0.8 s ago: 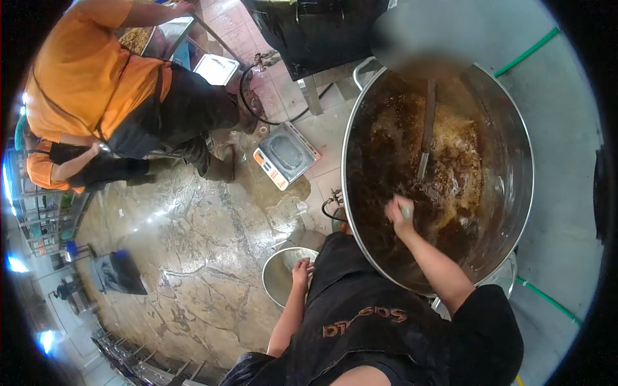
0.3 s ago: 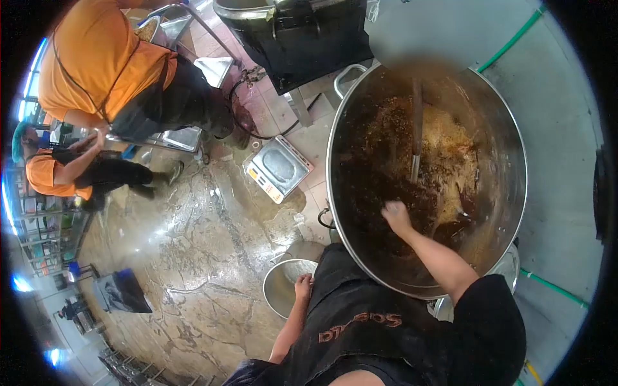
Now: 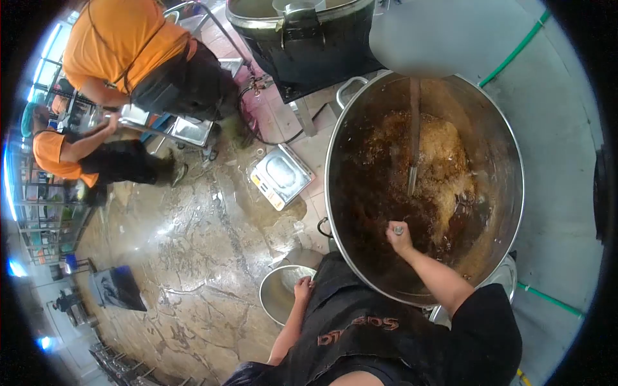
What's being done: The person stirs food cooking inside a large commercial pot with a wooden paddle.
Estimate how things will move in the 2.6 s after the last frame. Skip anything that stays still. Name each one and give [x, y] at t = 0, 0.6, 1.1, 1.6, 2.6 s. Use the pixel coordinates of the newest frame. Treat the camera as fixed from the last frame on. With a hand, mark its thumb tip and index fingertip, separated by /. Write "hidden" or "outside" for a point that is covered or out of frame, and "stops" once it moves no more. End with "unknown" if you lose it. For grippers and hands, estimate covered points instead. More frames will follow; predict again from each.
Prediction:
metal-handled stirring utensil: [398, 231] [373, 213] [491, 153] [460, 186] [446, 145]
small steel pot: [287, 294] [293, 298] [304, 295] [308, 291] [303, 294]
left hand: [307, 278]/[309, 277] [314, 284]/[315, 284] [321, 278]/[322, 275] [324, 286]/[325, 284] [324, 296]/[324, 294]
right hand: [380, 222]/[388, 229] [365, 219]/[374, 221] [495, 147]/[491, 155] [462, 168]/[460, 176] [447, 139]/[447, 148]

